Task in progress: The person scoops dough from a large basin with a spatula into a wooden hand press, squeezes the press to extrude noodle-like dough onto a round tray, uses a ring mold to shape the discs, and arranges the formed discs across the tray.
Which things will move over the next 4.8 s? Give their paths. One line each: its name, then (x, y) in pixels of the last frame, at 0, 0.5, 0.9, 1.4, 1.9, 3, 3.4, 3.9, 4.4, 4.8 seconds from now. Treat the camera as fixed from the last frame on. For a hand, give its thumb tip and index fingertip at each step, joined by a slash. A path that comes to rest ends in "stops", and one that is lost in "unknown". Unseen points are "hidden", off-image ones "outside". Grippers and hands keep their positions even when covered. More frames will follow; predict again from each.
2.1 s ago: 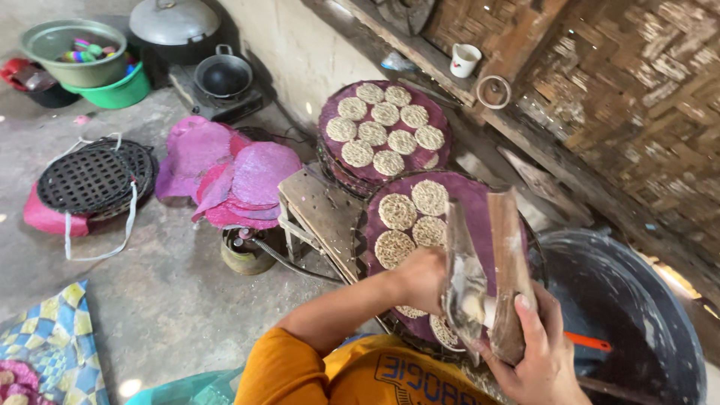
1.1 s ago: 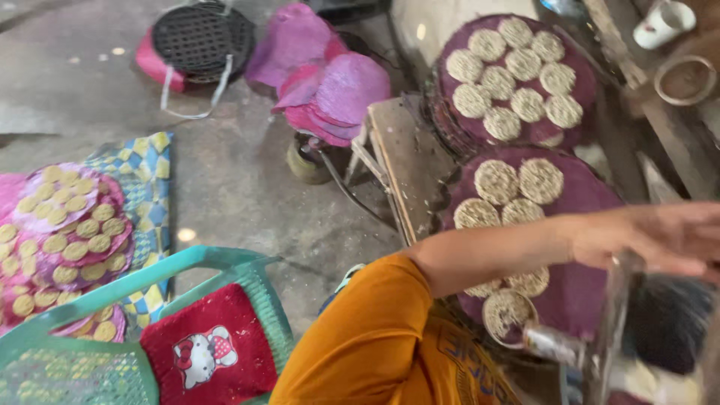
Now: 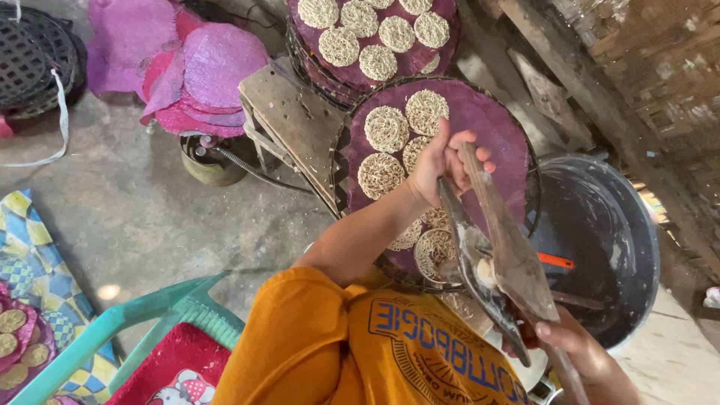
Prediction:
wooden press half with metal dough barrel: (477, 270) (471, 262) (484, 213) (346, 221) (342, 211) (355, 233) (468, 198) (477, 233) (455, 226) (464, 208)
wooden press handle with white plunger: (518, 268) (510, 263) (533, 220) (310, 183) (297, 171) (317, 185) (515, 211) (528, 227) (487, 217) (497, 205)
white ring mold: (439, 255) (439, 255) (439, 255) (426, 256) (482, 216) (434, 231) stops
left hand: (439, 117)/(470, 137) (437, 111)/(473, 134) (469, 242)/(486, 200) (361, 195)/(362, 170) (349, 195)/(354, 166) (358, 208)/(363, 172) (456, 218)/(462, 178) (447, 59)/(518, 62) (415, 80)/(461, 82) (433, 63)/(476, 71)
right hand: (542, 327)/(506, 300) (530, 322)/(505, 313) (560, 312)/(509, 254) (449, 254)/(457, 258) (502, 220)/(506, 226) (457, 290)/(446, 290) (532, 289)/(469, 262) (562, 263)/(494, 278) (517, 251)/(481, 269) (523, 241)/(504, 268)

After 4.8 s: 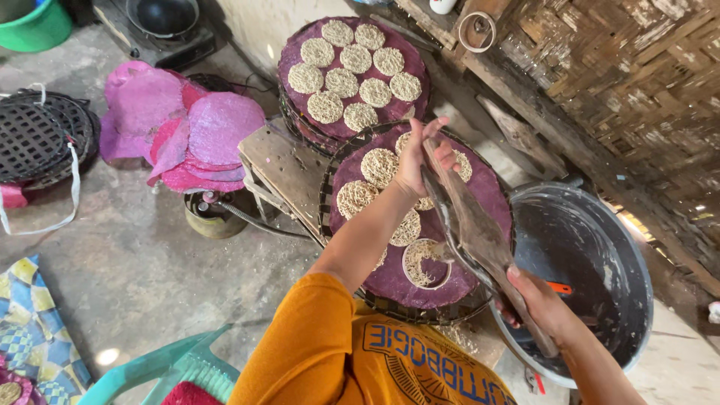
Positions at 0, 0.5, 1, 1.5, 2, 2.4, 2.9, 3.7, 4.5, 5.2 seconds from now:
wooden press half with metal dough barrel: (452, 242) (438, 259) (453, 268) (385, 230) (330, 263) (339, 264) (337, 242) (484, 282) (467, 233) (437, 275)
wooden press handle with white plunger: (481, 236) (460, 256) (474, 262) (406, 226) (290, 239) (299, 236) (303, 232) (533, 269) (565, 276) (510, 298)
white ring mold: (426, 264) (426, 264) (426, 264) (426, 264) (428, 269) (432, 267) (444, 229) stops
metal spatula with wooden handle: (561, 314) (561, 314) (561, 314) (561, 314) (561, 314) (561, 314) (561, 314) (561, 314) (561, 314) (546, 332)
left hand: (408, 117)/(447, 121) (395, 136)/(432, 149) (400, 137)/(444, 147) (413, 237)/(407, 222) (313, 217)/(324, 199) (342, 238)/(333, 199) (335, 233)/(312, 189) (474, 279)/(475, 260) (515, 262)/(519, 241) (461, 287)/(455, 267)
right hand: (512, 269)/(499, 298) (492, 294)/(484, 317) (509, 306)/(495, 325) (462, 259)/(452, 251) (452, 264)/(458, 265) (461, 258)/(465, 258) (466, 228)/(473, 229) (502, 298)/(535, 270) (564, 313)/(581, 282) (521, 327)/(527, 330)

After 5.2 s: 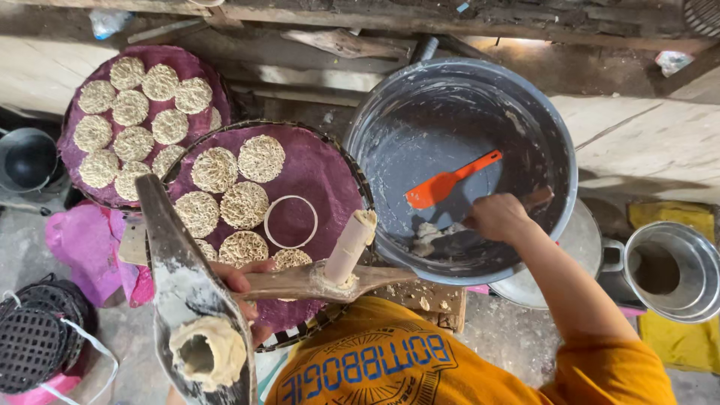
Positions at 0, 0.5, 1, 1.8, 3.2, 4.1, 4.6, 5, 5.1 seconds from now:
wooden press half with metal dough barrel: (202, 343) (232, 341) (228, 338) (323, 270) (372, 216) (353, 188) (353, 189) (354, 187) (368, 188)
wooden press handle with white plunger: (335, 279) (343, 278) (341, 278) (373, 267) (374, 286) (388, 232) (388, 242) (396, 245) (402, 246)
metal spatula with wooden handle: (484, 218) (496, 239) (479, 233) (536, 220) (468, 270) (447, 245) (459, 233) (436, 228) (447, 210)
left hand: (257, 320)/(236, 309) (267, 326)/(250, 304) (263, 331)/(252, 294) (336, 286)/(331, 245) (368, 220)/(362, 198) (349, 202)/(344, 185) (348, 193)/(342, 174) (357, 186)/(347, 163) (363, 192)/(352, 166)
right hand: (468, 224)/(478, 220) (476, 243)/(477, 241) (468, 236)/(470, 233) (556, 232)/(530, 205) (407, 272)/(381, 257) (446, 263)/(451, 245) (449, 244)/(465, 226) (423, 241)/(435, 225) (429, 228)/(442, 214)

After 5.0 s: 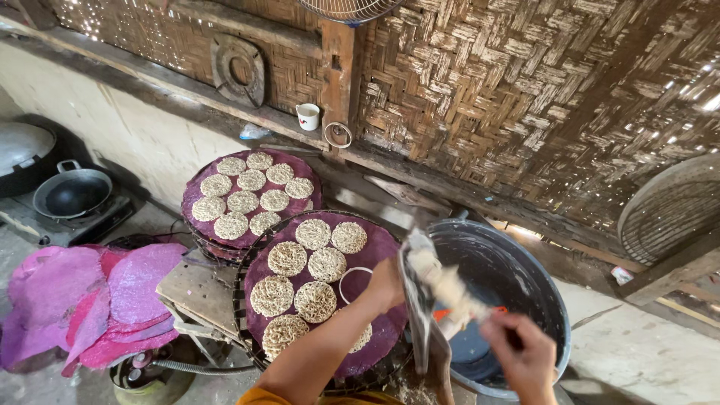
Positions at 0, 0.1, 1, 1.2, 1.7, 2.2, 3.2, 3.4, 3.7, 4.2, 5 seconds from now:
wooden press half with metal dough barrel: (419, 281) (430, 285) (309, 245) (315, 247) (367, 290) (367, 300) (389, 275) (389, 280) (371, 277) (382, 270) (390, 271)
wooden press handle with white plunger: (442, 337) (448, 339) (405, 314) (417, 331) (451, 278) (391, 292) (419, 255) (417, 263) (393, 261) (403, 259) (406, 258)
metal spatula with wooden handle: (489, 317) (498, 305) (466, 357) hidden hidden hidden (445, 332) stops
left hand: (425, 279)/(416, 264) (428, 285)/(420, 267) (337, 264)/(340, 246) (342, 276)/(349, 251) (365, 301)/(365, 276) (373, 314)/(369, 296) (317, 182)/(355, 184) (316, 193)/(346, 199) (296, 190)/(324, 198) (319, 191)/(341, 203) (311, 197)/(353, 194)
right hand: (483, 320)/(492, 311) (488, 312)/(498, 304) (460, 339)/(466, 329) (429, 311)/(411, 304) (436, 318)/(463, 238) (385, 340)/(399, 273) (451, 268)/(427, 306) (451, 279)/(433, 306) (429, 283)/(420, 305) (440, 283)/(445, 307) (437, 291)/(430, 302)

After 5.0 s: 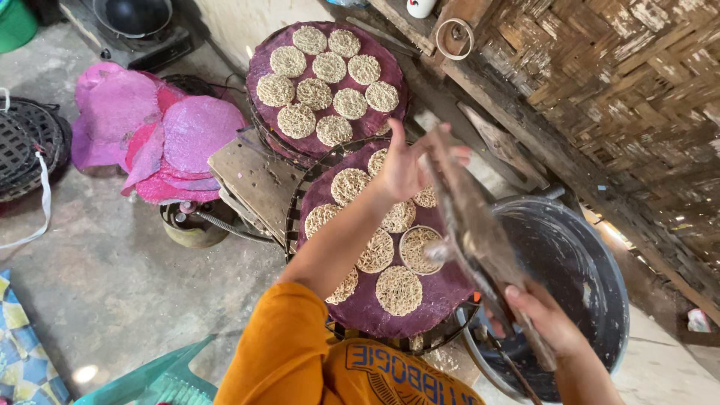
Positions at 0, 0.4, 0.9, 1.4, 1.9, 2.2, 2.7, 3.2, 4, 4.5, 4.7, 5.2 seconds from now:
wooden press half with metal dough barrel: (459, 242) (366, 216) (325, 247) (328, 249) (396, 223) (467, 222) (471, 220) (464, 200) (486, 199) (533, 197) (603, 234) (436, 268)
wooden press handle with white plunger: (484, 236) (390, 224) (286, 239) (300, 241) (424, 227) (496, 221) (492, 214) (483, 196) (506, 200) (557, 188) (698, 224) (607, 381)
white ring mold: (422, 250) (418, 251) (436, 233) (446, 224) (454, 226) stops
left hand: (404, 128)/(452, 136) (398, 232)/(395, 213) (301, 241)/(292, 195) (311, 252)/(304, 195) (408, 239)/(407, 225) (448, 96)/(492, 106) (430, 108)/(469, 110) (427, 82)/(464, 93) (472, 183)/(466, 202) (518, 203)/(518, 185) (552, 229)/(561, 217) (433, 279)/(437, 261)
right hand: (508, 290)/(488, 290) (446, 245)/(451, 244) (456, 237)/(459, 239) (467, 227)/(473, 230) (487, 269)/(445, 258) (526, 248)/(481, 272) (521, 238)/(510, 275) (502, 223)/(498, 248) (524, 234)/(504, 248) (567, 233)/(552, 242) (649, 237)/(692, 231) (677, 353)/(694, 344)

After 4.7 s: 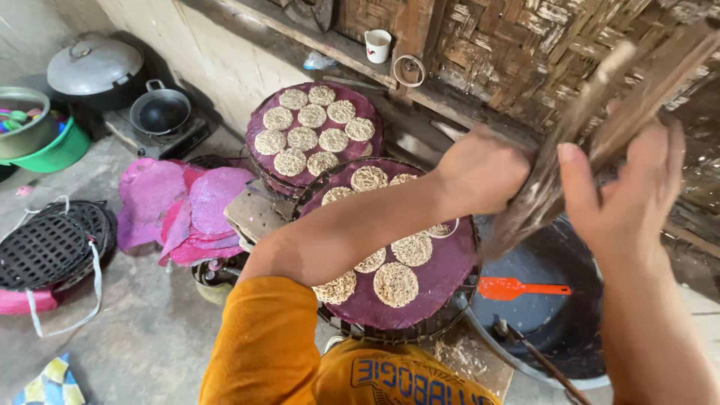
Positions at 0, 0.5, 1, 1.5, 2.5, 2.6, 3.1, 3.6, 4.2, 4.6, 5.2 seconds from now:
wooden press half with metal dough barrel: (542, 180) (418, 250) (390, 254) (290, 229) (328, 278) (334, 279) (390, 284) (499, 305) (473, 254) (480, 253) (465, 253)
wooden press handle with white plunger: (602, 146) (603, 324) (511, 265) (413, 252) (423, 320) (426, 319) (454, 313) (523, 337) (492, 307) (500, 304) (483, 306)
metal spatula with wooden handle: (540, 360) (540, 360) (540, 360) (566, 355) (557, 358) (566, 358) (593, 355) (618, 328) (595, 319) (533, 311) (529, 286)
left hand: (500, 188)/(504, 175) (417, 260)/(417, 243) (447, 274)/(454, 238) (339, 239)/(340, 214) (353, 273)/(361, 270) (356, 270)/(366, 270) (411, 304)/(413, 272) (498, 326)/(508, 298) (475, 258)/(472, 246) (481, 251)/(476, 230) (472, 254)/(470, 239)
right hand: (570, 168)/(601, 154) (657, 278)/(668, 265) (555, 307)/(555, 283) (549, 347)/(553, 352) (542, 356)/(550, 358) (547, 357)/(555, 360) (608, 371)/(598, 358) (639, 350)/(620, 320) (632, 351)/(618, 313) (539, 314)/(539, 297) (537, 302)/(533, 303)

